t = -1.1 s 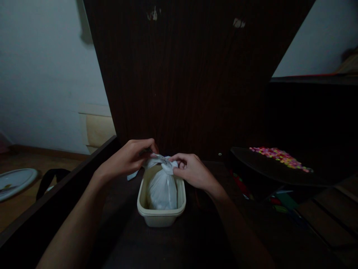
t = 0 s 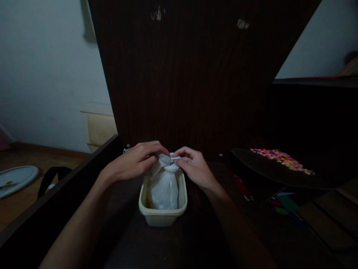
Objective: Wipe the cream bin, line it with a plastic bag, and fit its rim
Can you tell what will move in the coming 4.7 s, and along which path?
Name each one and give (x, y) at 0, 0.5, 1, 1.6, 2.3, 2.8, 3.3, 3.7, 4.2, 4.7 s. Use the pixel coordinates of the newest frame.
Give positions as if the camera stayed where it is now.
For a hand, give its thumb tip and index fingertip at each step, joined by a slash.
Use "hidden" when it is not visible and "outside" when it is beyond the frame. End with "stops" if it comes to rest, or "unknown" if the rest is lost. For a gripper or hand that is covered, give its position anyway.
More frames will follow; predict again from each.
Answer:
left hand: (160, 157)/(170, 159) (164, 163)/(169, 166) (164, 156)/(160, 158) (168, 149)/(165, 146) (170, 178)/(179, 163) (172, 169)/(172, 166) (166, 162)/(170, 163) (162, 161)/(166, 163) (167, 167)/(168, 170) (166, 171)/(173, 162)
right hand: (173, 160)/(173, 158) (171, 163)/(170, 160) (173, 172)/(164, 168) (165, 169)/(165, 148) (176, 150)/(178, 150) (174, 150)/(175, 150) (174, 155)/(175, 155) (169, 164)/(171, 161) (172, 156)/(179, 154) (168, 160)/(173, 153)

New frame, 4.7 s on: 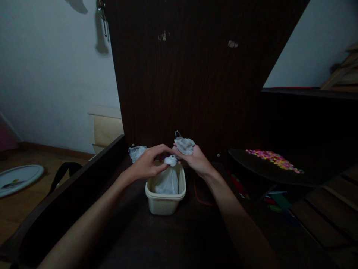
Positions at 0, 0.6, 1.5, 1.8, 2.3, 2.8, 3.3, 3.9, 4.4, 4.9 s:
left hand: (169, 163)/(174, 156) (175, 164)/(170, 162) (178, 163)/(176, 157) (176, 154)/(171, 153) (176, 150)/(170, 149) (174, 162)/(171, 160) (178, 162)/(179, 163) (179, 167)/(177, 171) (174, 165)/(175, 165) (177, 141)/(177, 143)
right hand: (170, 153)/(174, 149) (175, 154)/(180, 151) (173, 146)/(180, 138) (188, 137)/(196, 138) (169, 158)/(173, 163) (173, 150)/(180, 146) (176, 146)/(184, 141) (179, 141)/(188, 138) (193, 136)/(199, 131) (175, 160)/(177, 158)

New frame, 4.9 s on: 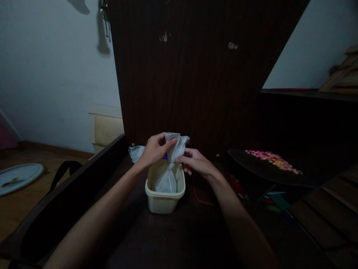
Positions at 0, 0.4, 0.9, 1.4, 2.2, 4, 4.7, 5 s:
filled knotted white bag: (167, 176) (168, 175) (176, 152) (200, 143) (194, 160) stops
left hand: (177, 141)/(177, 142) (178, 142)/(178, 135) (152, 161)/(161, 150) (145, 203)/(155, 159) (157, 210)/(157, 165) stops
right hand: (174, 159)/(177, 157) (170, 149)/(173, 156) (208, 108)/(196, 124) (223, 110)/(207, 121) (206, 153)/(216, 155) (196, 162)/(205, 160) (194, 163)/(198, 161) (196, 162)/(203, 159)

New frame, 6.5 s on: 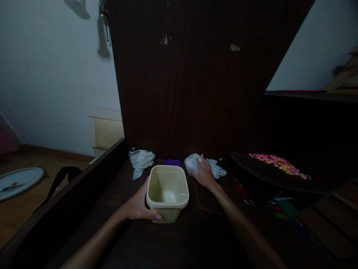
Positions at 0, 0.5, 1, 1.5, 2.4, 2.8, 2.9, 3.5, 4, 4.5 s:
filled knotted white bag: (199, 165) (202, 166) (206, 170) stops
empty crumpled white bag: (142, 161) (142, 161) (142, 161) (142, 161) (141, 151) (152, 145) (155, 144) (165, 143) (164, 149) (166, 156)
left hand: (159, 220)/(158, 170) (159, 220)/(158, 170) (160, 220)/(159, 169) (146, 194)/(154, 169) (133, 142)/(134, 151) (144, 133)/(145, 140) (147, 133)/(148, 139) (160, 157)/(163, 136) (142, 138)/(143, 140) (141, 142)/(140, 140)
right hand: (190, 171)/(196, 158) (186, 165)/(189, 154) (174, 211)/(174, 162) (174, 211)/(173, 164) (174, 162)/(168, 155) (168, 153)/(164, 137) (166, 150)/(164, 138) (173, 140)/(174, 144) (190, 140)/(186, 139) (189, 140)/(188, 142)

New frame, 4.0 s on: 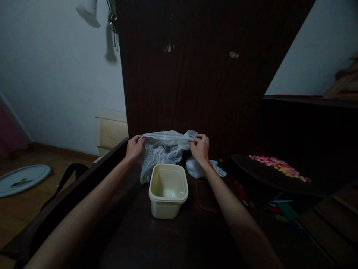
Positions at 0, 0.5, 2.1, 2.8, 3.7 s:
empty crumpled white bag: (166, 149) (167, 155) (137, 159) stops
left hand: (145, 138)/(146, 140) (144, 142)/(143, 140) (144, 172)/(151, 159) (151, 163)/(152, 160) (148, 201)/(157, 169)
right hand: (191, 141)/(187, 140) (190, 141)/(188, 142) (170, 167)/(170, 165) (172, 167)/(173, 163) (171, 165)/(172, 161)

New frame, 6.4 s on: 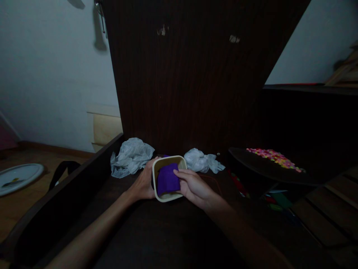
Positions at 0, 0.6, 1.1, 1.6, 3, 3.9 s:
purple cloth: (168, 179) (161, 175) (161, 171) (158, 174) (160, 178) (158, 187)
left hand: (165, 194)/(161, 162) (166, 192)/(164, 165) (166, 192)/(163, 163) (168, 195)/(162, 164) (165, 184)/(161, 165) (167, 190)/(162, 164)
right hand: (171, 171)/(170, 171) (153, 175)/(156, 174) (154, 181)/(158, 179) (153, 175)/(161, 174) (147, 196)/(148, 176) (147, 213)/(149, 190)

